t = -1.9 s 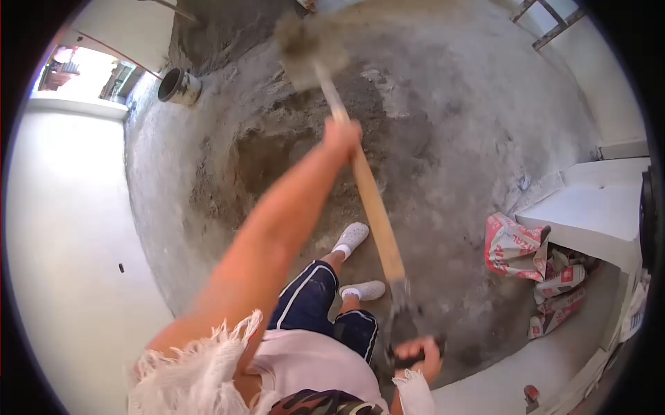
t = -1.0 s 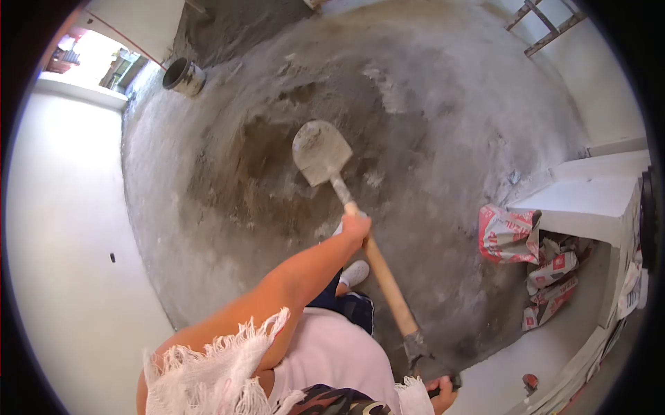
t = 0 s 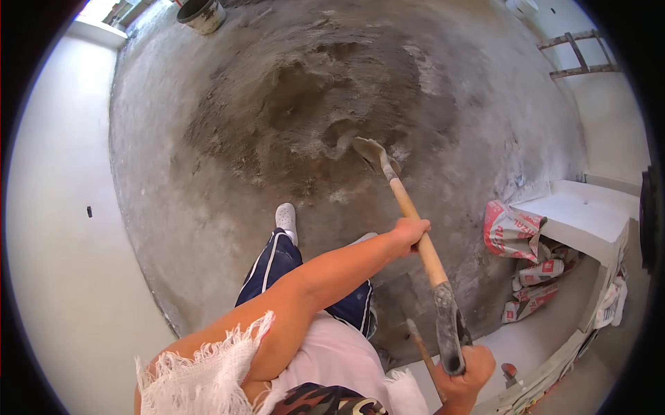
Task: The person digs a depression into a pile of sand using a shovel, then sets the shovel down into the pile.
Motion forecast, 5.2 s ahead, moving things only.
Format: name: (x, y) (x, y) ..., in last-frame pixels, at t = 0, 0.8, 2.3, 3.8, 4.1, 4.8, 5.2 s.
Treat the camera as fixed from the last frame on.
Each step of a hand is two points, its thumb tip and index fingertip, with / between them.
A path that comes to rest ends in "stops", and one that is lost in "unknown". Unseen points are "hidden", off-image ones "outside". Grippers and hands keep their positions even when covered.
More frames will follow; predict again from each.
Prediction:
wooden-shafted shovel with black D-handle: (423, 243) (356, 111) hidden (168, 145) (150, 147) (101, 177) (97, 132)
left hand: (430, 224)/(423, 227) (350, 112)/(344, 105) unknown
right hand: (442, 360)/(458, 361) (422, 151)/(430, 144) unknown

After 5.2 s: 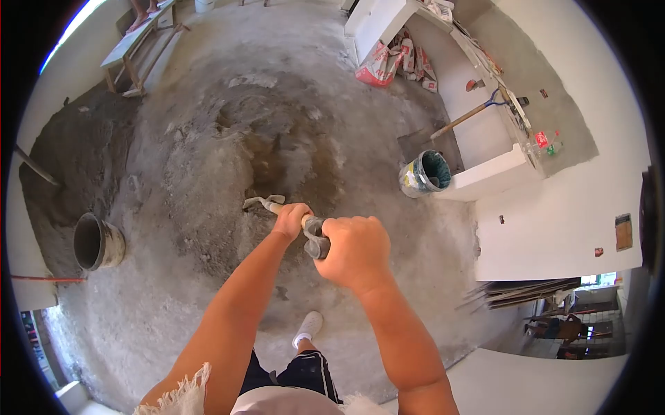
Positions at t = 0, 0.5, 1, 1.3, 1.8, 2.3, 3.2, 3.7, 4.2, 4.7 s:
wooden-shafted shovel with black D-handle: (306, 221) (265, 205) (275, 182) (288, 162) (314, 169) (238, 244) (244, 257) (194, 251) (199, 227) (205, 227)
left hand: (306, 213)/(309, 217) (283, 208)/(281, 205) (303, 186)/(303, 183) (313, 174)/(313, 171) (315, 171)/(318, 171) (257, 268)/(258, 272) (255, 251)/(249, 251) (212, 251)/(210, 253) (212, 232)/(211, 233) (214, 228)/(207, 226)
right hand: (326, 247)/(334, 245) (264, 223)/(269, 223) (304, 173)/(305, 169) (320, 155)/(331, 149) (334, 155)/(350, 152) (230, 329)/(233, 337) (258, 349)/(265, 358) (177, 337)/(174, 341) (178, 301)/(178, 304) (188, 317)/(189, 322)

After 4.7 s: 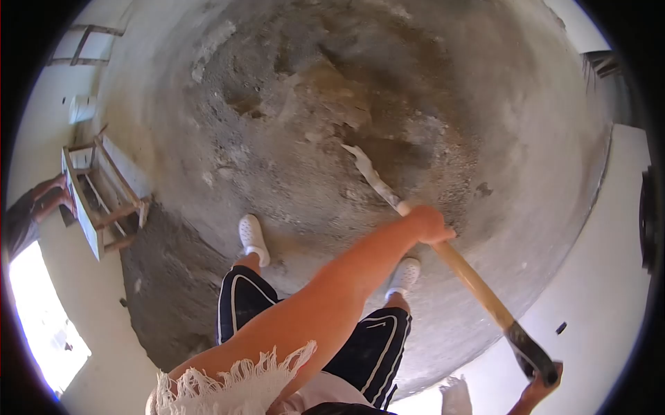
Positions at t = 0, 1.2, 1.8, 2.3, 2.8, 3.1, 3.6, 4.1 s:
wooden-shafted shovel with black D-handle: (443, 249) (208, 249) (149, 224) (191, 314) (166, 236) (160, 224) (140, 258) (111, 187)
left hand: (449, 236)/(430, 238) (234, 250)/(234, 242) (192, 212)/(192, 209) (221, 300)/(217, 286) (190, 236)/(187, 231) (181, 223)/(179, 218) (159, 257)/(156, 245) (128, 194)/(143, 183)
right hand: (541, 370)/(544, 372) (157, 411)/(154, 414) (102, 347)/(99, 355) (140, 414)/outside (113, 353)/(113, 353) (123, 355)/(121, 358) (96, 362)/(100, 364) (63, 247)/(61, 250)

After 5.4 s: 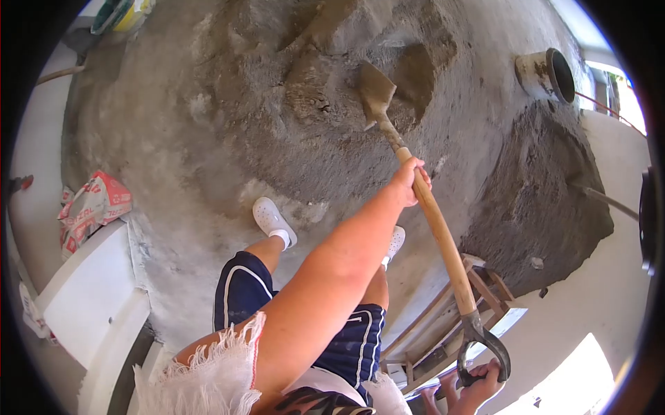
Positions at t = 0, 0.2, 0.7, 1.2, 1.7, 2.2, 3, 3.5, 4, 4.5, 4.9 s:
wooden-shafted shovel with black D-handle: (426, 201) (430, 216) (478, 280) (462, 264) (384, 238) (382, 207) (273, 188) (238, 197) (195, 240) (141, 189) (124, 112)
left hand: (423, 161)/(420, 169) (417, 167)/(416, 174) (439, 215)/(441, 219) (455, 227)/(453, 230) (392, 204)/(385, 204) (382, 177)/(380, 182) (306, 155)/(301, 159) (275, 122)/(275, 126) (215, 206)/(212, 211) (203, 181)/(204, 186) (222, 122)/(216, 122)
right hand: (496, 362)/(488, 369) (494, 373)/(489, 377) (515, 391)/(518, 391) (474, 399)/(476, 399) (408, 406)/(409, 412) (412, 371)/(410, 370) (258, 402)/(256, 397) outside (173, 386)/(174, 385) (78, 348)/(77, 357) unknown

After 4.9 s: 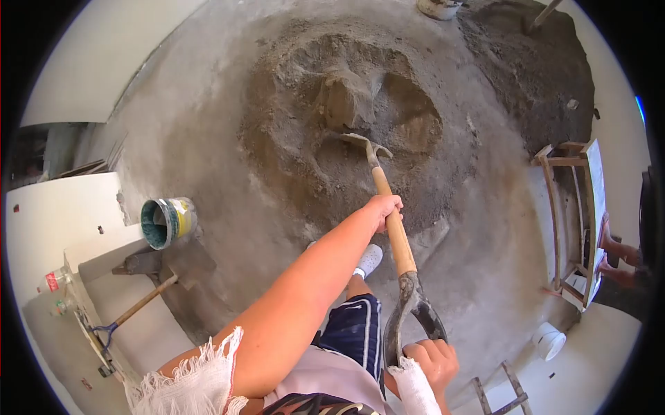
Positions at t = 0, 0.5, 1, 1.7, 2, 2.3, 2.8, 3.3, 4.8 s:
wooden-shafted shovel with black D-handle: (393, 220) (368, 206) (330, 221) (351, 239) (338, 218) (329, 212) (298, 217) (315, 247) (265, 149)
left hand: (402, 204)/(399, 207) (384, 203)/(381, 205) (357, 212)/(354, 212) (365, 224)/(361, 226) (350, 196)/(347, 199) (338, 183)/(335, 187) (312, 188)/(312, 190) (330, 225)/(327, 228) (288, 128)/(285, 130)
right hand: (396, 362)/(407, 356) (346, 351)/(354, 354) (269, 344)/(283, 357) (358, 363)/(354, 363) (352, 337)/(347, 337) (351, 349)/(352, 351) (294, 350)/(300, 352) (303, 410)/(305, 414) (234, 264)/(236, 267)

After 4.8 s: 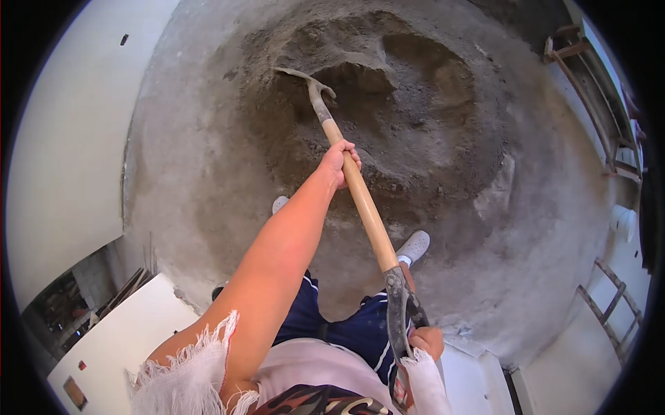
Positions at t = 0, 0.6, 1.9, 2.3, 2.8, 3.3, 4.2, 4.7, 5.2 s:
wooden-shafted shovel with black D-handle: (357, 189) (354, 196) (40, 146) (149, 190) (143, 186) (168, 152) (245, 177) (236, 141) (189, 145)
left hand: (354, 146)/(351, 150) (365, 180)/(375, 202) (142, 154)/(142, 152) (151, 150)/(151, 150) (211, 192)/(218, 199) (193, 176)/(195, 178) (261, 169)/(261, 170) (263, 132)/(261, 132) (223, 134)/(220, 135)
right hand: (405, 338)/(412, 341) (352, 393)/(378, 395) unknown

